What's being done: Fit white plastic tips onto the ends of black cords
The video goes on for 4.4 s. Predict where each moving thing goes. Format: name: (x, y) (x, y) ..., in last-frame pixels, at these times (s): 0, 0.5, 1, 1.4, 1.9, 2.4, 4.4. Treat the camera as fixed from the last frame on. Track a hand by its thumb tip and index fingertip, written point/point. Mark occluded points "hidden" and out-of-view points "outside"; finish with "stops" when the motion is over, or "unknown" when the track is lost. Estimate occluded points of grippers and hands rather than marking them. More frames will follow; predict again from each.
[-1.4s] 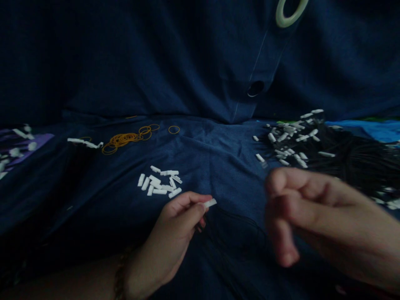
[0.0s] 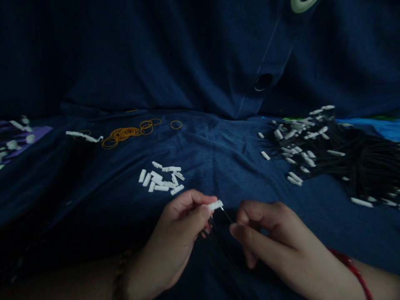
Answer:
white plastic tip: (216, 205) (217, 208) (217, 211) (212, 203) (209, 199) (209, 199) (211, 203)
left hand: (213, 206)/(216, 204) (213, 211)/(216, 208) (212, 214)/(215, 212) (209, 206)/(213, 204) (208, 203)/(210, 198) (207, 203)/(211, 198) (208, 205)/(213, 204)
right hand: (232, 225)/(242, 246) (230, 221)/(232, 235) (233, 225)/(236, 229) (239, 208)/(231, 193) (259, 235)/(251, 240) (250, 230)/(228, 237) unknown

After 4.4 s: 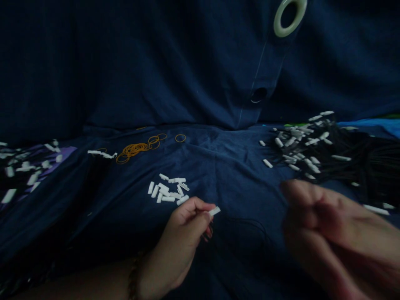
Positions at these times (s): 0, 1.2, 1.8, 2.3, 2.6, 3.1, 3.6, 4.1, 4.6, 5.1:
left hand: (211, 213)/(216, 213) (210, 209)/(211, 207) (209, 209)/(210, 206) (209, 209)/(210, 207) (208, 212)/(210, 209) (209, 211)/(210, 208) (210, 212)/(211, 211) (209, 209)/(211, 209) (210, 212)/(212, 212) (213, 217)/(216, 214)

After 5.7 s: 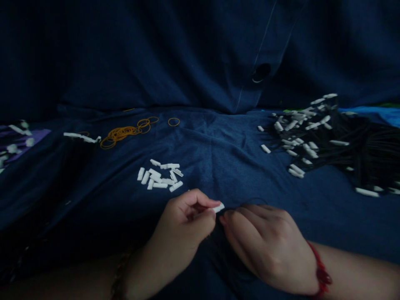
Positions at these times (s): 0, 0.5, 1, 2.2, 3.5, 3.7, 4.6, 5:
white plastic tip: (218, 208) (216, 205) (217, 205) (213, 199) (216, 204) (214, 201) (209, 197) (212, 199)
bunch of black cords: (219, 242) (219, 239) (219, 240) (214, 236) (217, 246) (214, 245) (216, 239) (218, 236)
left hand: (213, 208)/(219, 209) (212, 208)/(216, 206) (213, 208)/(216, 207) (210, 202)/(214, 198) (212, 208)/(217, 204) (212, 204)/(215, 201) (209, 200)/(211, 198) (210, 201)/(212, 200)
right hand: (228, 227)/(234, 239) (226, 222)/(231, 231) (225, 221)/(230, 231) (241, 248)/(226, 252) (228, 229)/(223, 240) (258, 225)/(229, 218) unknown

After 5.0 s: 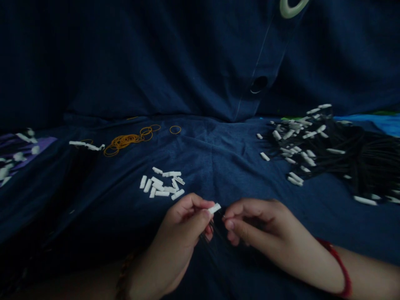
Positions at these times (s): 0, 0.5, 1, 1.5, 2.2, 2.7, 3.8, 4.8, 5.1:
white plastic tip: (214, 208) (215, 208) (215, 210) (218, 214) (240, 174) (252, 173) (232, 213) stops
white plastic tip: hidden hidden hidden hidden (221, 215) (225, 224) (226, 219) stops
bunch of black cords: (220, 246) (220, 245) (219, 246) (221, 253) (237, 237) (241, 242) (234, 246) stops
left hand: (212, 210)/(214, 209) (214, 211)/(215, 210) (214, 213)/(216, 211) (217, 218)/(219, 216) (226, 213)/(225, 208) (231, 229)/(235, 222) (232, 221)/(230, 216) (229, 220)/(228, 225) (232, 219)/(229, 223)
right hand: (228, 225)/(222, 227) (227, 220)/(227, 226) (226, 220)/(225, 226) (228, 218)/(230, 217) (250, 176)/(246, 186) (263, 177)/(256, 167) (246, 221)/(230, 208) stops

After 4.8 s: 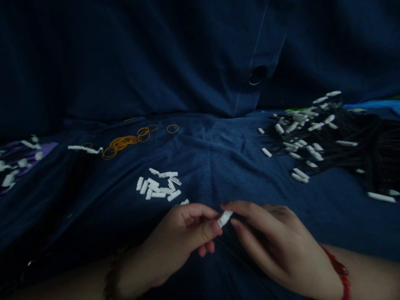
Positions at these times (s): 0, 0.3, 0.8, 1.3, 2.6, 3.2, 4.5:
white plastic tip: (226, 217) (226, 216) (226, 216) (225, 217) (219, 208) (217, 207) (215, 207)
bunch of black cords: (226, 253) (227, 252) (226, 252) (226, 252) (223, 246) (230, 243) (237, 238)
left hand: (224, 223)/(224, 228) (226, 223)/(224, 225) (225, 223)/(225, 226) (222, 221)/(223, 217) (216, 215)/(218, 214) (214, 212)/(218, 211) (216, 212)/(219, 214)
right hand: (240, 228)/(224, 214) (239, 225)/(223, 213) (239, 226)/(224, 212) (237, 228)/(220, 213) (227, 244)/(229, 259) (273, 291)/(254, 293) (305, 247)/(285, 244)

